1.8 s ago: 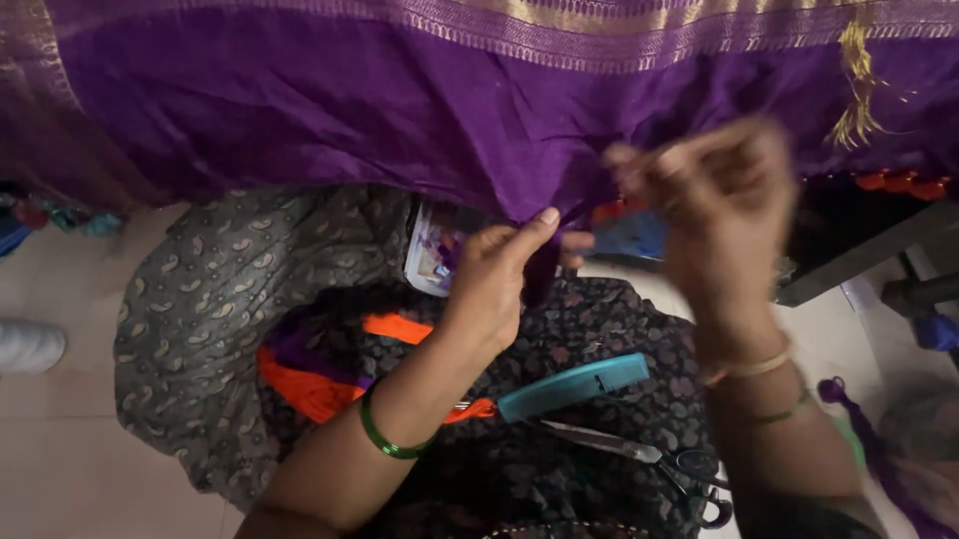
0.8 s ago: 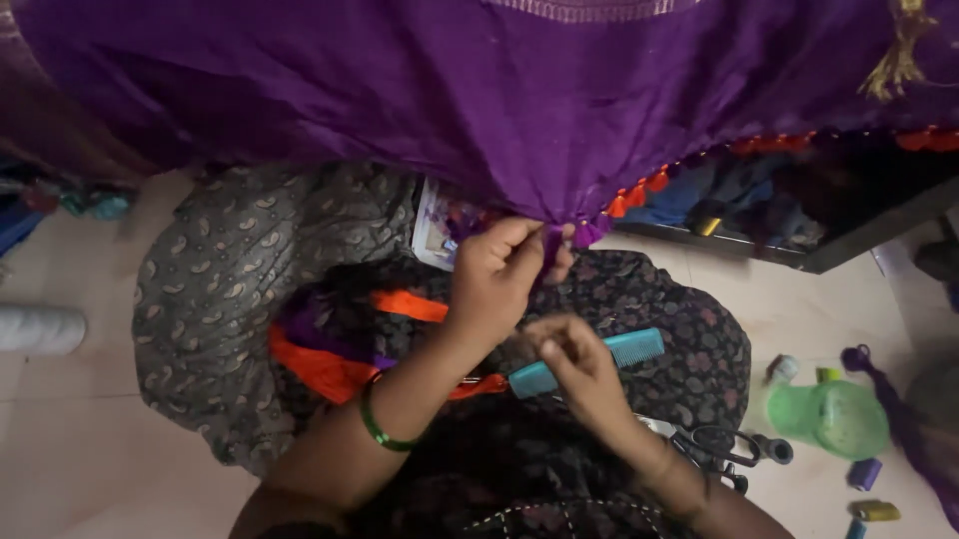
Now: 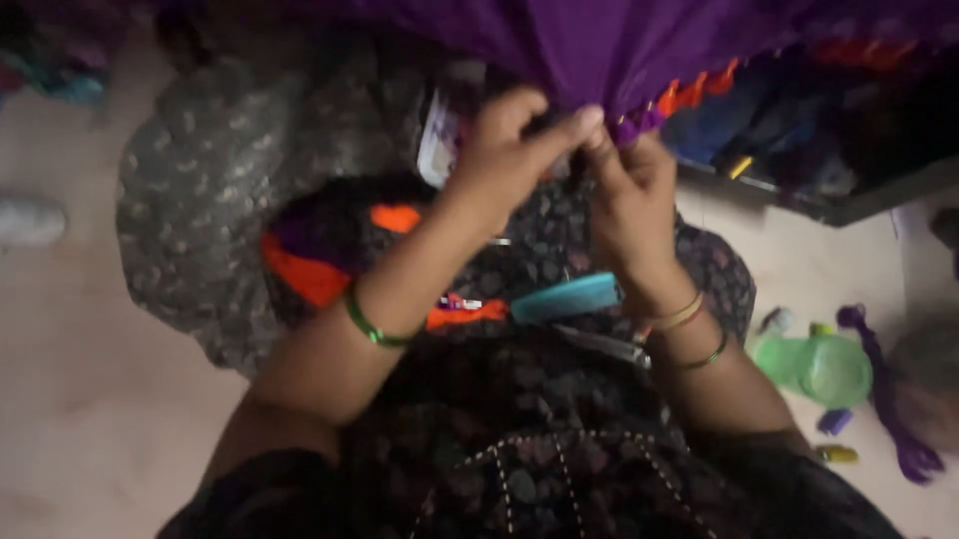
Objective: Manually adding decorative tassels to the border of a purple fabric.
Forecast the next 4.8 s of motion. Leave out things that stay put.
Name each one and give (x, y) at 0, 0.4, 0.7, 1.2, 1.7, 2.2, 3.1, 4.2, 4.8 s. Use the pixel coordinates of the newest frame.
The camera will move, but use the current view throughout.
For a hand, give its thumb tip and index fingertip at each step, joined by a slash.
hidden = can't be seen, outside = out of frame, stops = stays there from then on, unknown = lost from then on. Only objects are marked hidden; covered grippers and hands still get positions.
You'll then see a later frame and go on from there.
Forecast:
purple sari with gold border: (584, 37) (595, 87) (588, 85) (573, 50) (561, 17) outside outside outside (585, 2)
teal comb: (566, 298) (575, 302) (714, 249) (640, 211) (618, 187) (642, 243) (571, 337) stops
needle with purple thread: (569, 165) (535, 175) (541, 154) (548, 159) (538, 181) (547, 184) (561, 194) (549, 205) (577, 203)
left hand: (577, 113)/(570, 125) (579, 111)/(580, 112) (565, 96)/(561, 82) (566, 114)/(575, 129) (558, 123)/(558, 134) (562, 126)/(568, 137) (548, 138)/(550, 128) (542, 153)/(540, 145) (559, 150)/(563, 156)
right hand: (593, 133)/(580, 140) (603, 302)/(588, 282) (729, 278)/(730, 271) (696, 206)/(682, 187) (679, 191)/(654, 154) (662, 228)/(649, 218) (581, 144)/(565, 165) (561, 159)/(545, 160) (684, 184)/(703, 171)

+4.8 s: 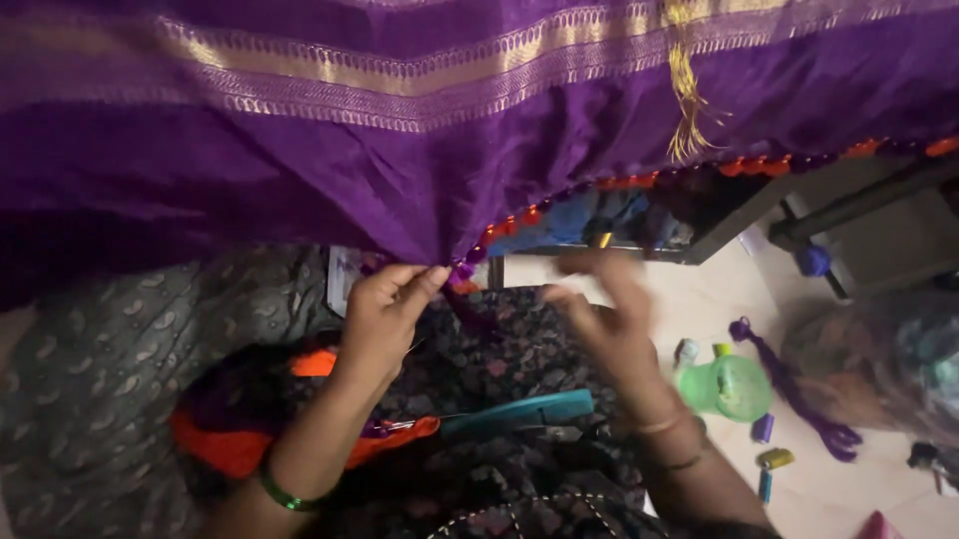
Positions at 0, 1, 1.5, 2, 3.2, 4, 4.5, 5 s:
purple sari with gold border: (427, 157) (400, 175) (392, 179) (393, 180) (389, 189) (380, 167) (371, 187) (393, 189)
needle with purple thread: (469, 311) (446, 315) (452, 320) (427, 306) (429, 326) hidden hidden hidden
thin gold thread strand: hidden hidden hidden hidden (431, 320) (401, 302) (406, 298) (426, 313)
left hand: (440, 273)/(447, 275) (435, 291)/(450, 298) (423, 283)/(436, 292) (413, 277)/(424, 285) (427, 282)/(439, 292) (422, 301)/(426, 280) (416, 303)/(411, 298) (414, 300)/(411, 289)
right hand: (546, 280)/(557, 266) (465, 373)/(451, 373) (514, 375)/(508, 372) (717, 367)/(705, 357) (439, 364)/(448, 330) (403, 297)/(381, 292) (401, 296)/(391, 280) (468, 330)/(437, 322)

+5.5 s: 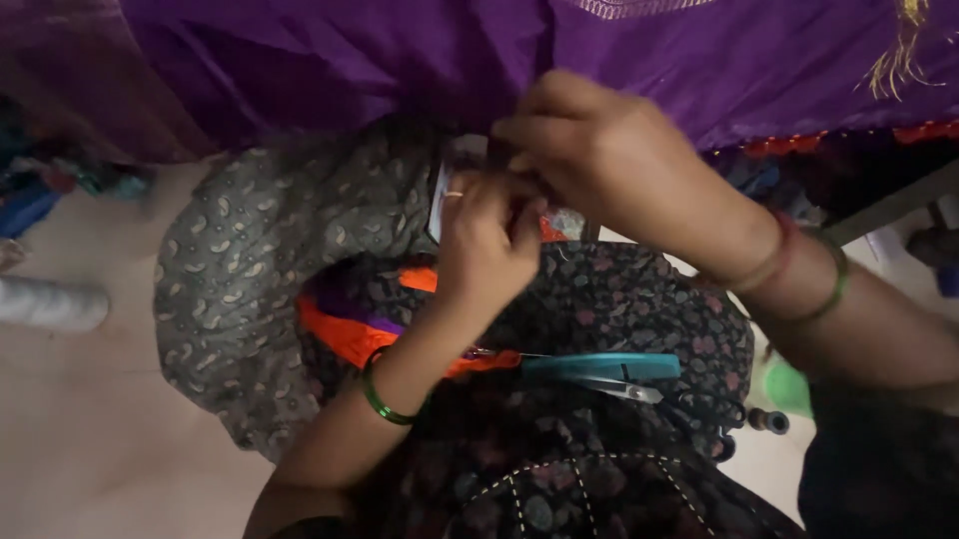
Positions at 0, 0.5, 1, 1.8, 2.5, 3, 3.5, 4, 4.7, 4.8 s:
purple sari with gold border: (539, 52) (552, 77) (555, 76) (556, 72) (556, 81) (546, 82) (539, 78) (549, 84) stops
left hand: (533, 206)/(527, 193) (536, 210)/(535, 200) (548, 203)/(545, 195) (555, 203)/(541, 203) (554, 218)/(550, 215) (542, 213)/(542, 212) (540, 213)/(541, 212) (559, 233)/(555, 229) (536, 205)/(548, 193) (538, 217)/(543, 207)
right hand: (534, 177)/(523, 154) (602, 228)/(561, 211) (568, 184)/(563, 166) (568, 192)/(566, 198) (567, 207)/(578, 201) (575, 212)/(563, 189) (568, 214)/(566, 197) (577, 181)/(587, 175) (585, 216)/(587, 205) (586, 217)/(585, 204)

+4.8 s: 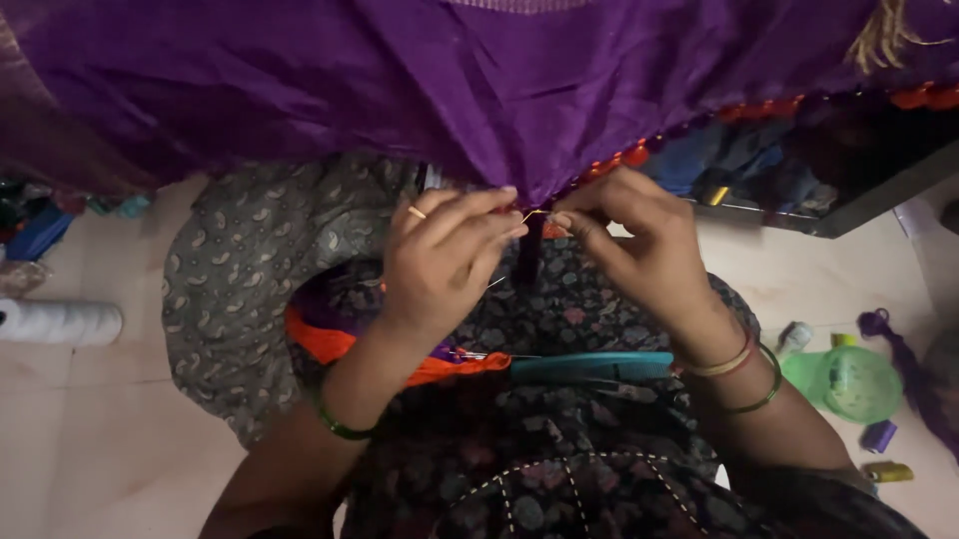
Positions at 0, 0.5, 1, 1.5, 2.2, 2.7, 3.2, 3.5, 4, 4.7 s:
purple sari with gold border: (517, 82) (512, 87) (498, 81) (493, 77) (536, 81) (527, 89) (511, 77) (494, 61) (485, 64) (427, 91)
black-handled scissors: (637, 395) (637, 395) (637, 395) (637, 395) (637, 395) (637, 395) (637, 395) (625, 397) (651, 409) (611, 304)
needle with purple thread: (529, 258) (529, 258) (529, 258) (529, 258) (529, 258) (543, 243) (530, 246) hidden hidden hidden
thin gold thread strand: (535, 213) (527, 209) (533, 217) (505, 186) (547, 221) (540, 229) (527, 213) (492, 182) (485, 166) (460, 187)
left hand: (513, 225)/(516, 213) (506, 202)/(498, 210) (527, 224)/(528, 215) (506, 213)/(497, 208) (539, 227)/(536, 220) (516, 210)/(507, 218) (529, 237)/(527, 232) (491, 208)/(483, 207) (482, 169)/(476, 169) (457, 193)/(446, 200)
right hand: (564, 220)/(562, 206) (582, 225)/(556, 206) (551, 216)/(545, 203) (530, 214)/(516, 196) (594, 220)/(606, 199) (584, 217)/(598, 214) (552, 303)/(558, 291) (664, 442)/(642, 413) (711, 457)/(703, 424) (666, 383)/(673, 380)

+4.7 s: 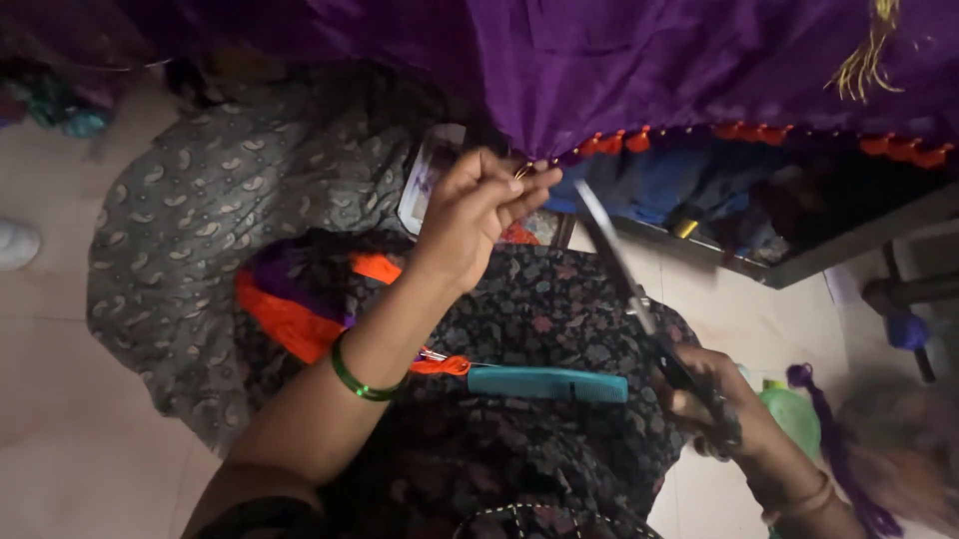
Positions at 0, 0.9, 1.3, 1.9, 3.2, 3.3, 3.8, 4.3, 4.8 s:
purple sari with gold border: (532, 63) (526, 53) (527, 47) (544, 47) (561, 62) (577, 56) stops
black-handled scissors: (644, 314) (628, 288) (624, 273) (665, 276) (630, 199) (631, 201) (654, 341) (642, 333) (622, 320)
needle with purple thread: hidden hidden hidden (508, 178) (525, 214) (521, 226) (513, 232) (570, 267) (671, 280)
left hand: (517, 176)/(507, 180) (496, 179)/(488, 187) (498, 181)/(494, 190) (518, 131)/(509, 120) (535, 177)/(548, 184) (535, 176)/(548, 182) (519, 209)/(531, 221) (568, 220)/(589, 239) (475, 243)/(473, 229)
right hand: (671, 401)/(672, 400) (672, 365)/(663, 369) (661, 356)/(658, 356) (688, 353)/(680, 329) (658, 279)/(678, 237) (658, 281)/(681, 245) (688, 393)/(666, 366) (555, 306)/(552, 273) (665, 280)/(669, 282)

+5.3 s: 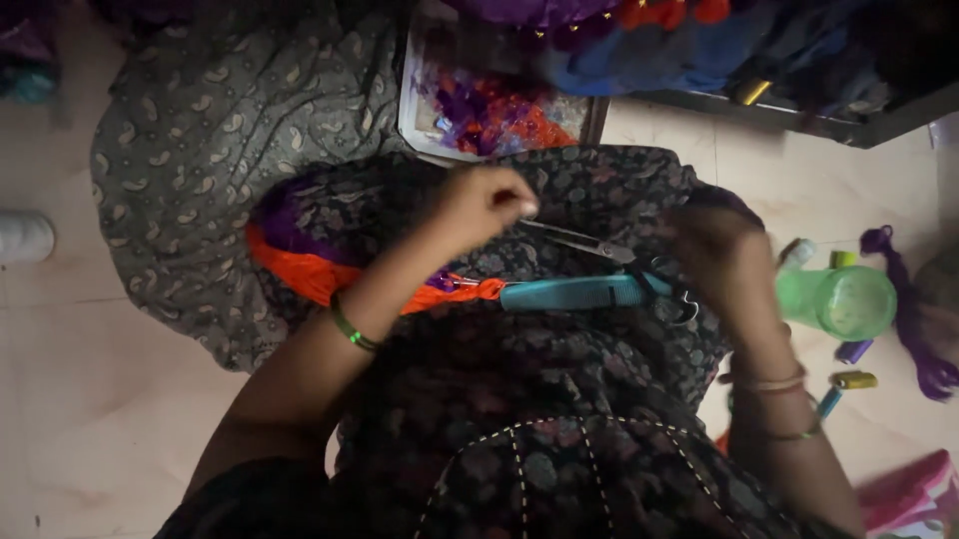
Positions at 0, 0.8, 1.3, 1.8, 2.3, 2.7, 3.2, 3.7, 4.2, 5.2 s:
purple sari with gold border: (547, 12) outside outside outside outside outside outside outside outside outside
needle with short orange thread: (487, 213) (576, 114) (742, 156) (799, 147) hidden hidden hidden hidden hidden (665, 92)
left hand: (525, 208)/(520, 199) (551, 129)/(541, 96) (518, 107)/(524, 127) (526, 141)/(527, 136) (567, 134)/(567, 133) (550, 102)/(545, 165) (537, 71)/(534, 135) (544, 66)/(570, 93) (538, 87)/(535, 133) (520, 106)/(530, 115)
right hand: (673, 235)/(673, 222) (776, 154)/(765, 158) (564, 142)/(546, 142) (575, 153)/(555, 163) (574, 149)/(565, 149) (581, 156)/(592, 147) (599, 103)/(616, 71) (675, 16)/(692, 18) outside (542, 76)/(528, 96)

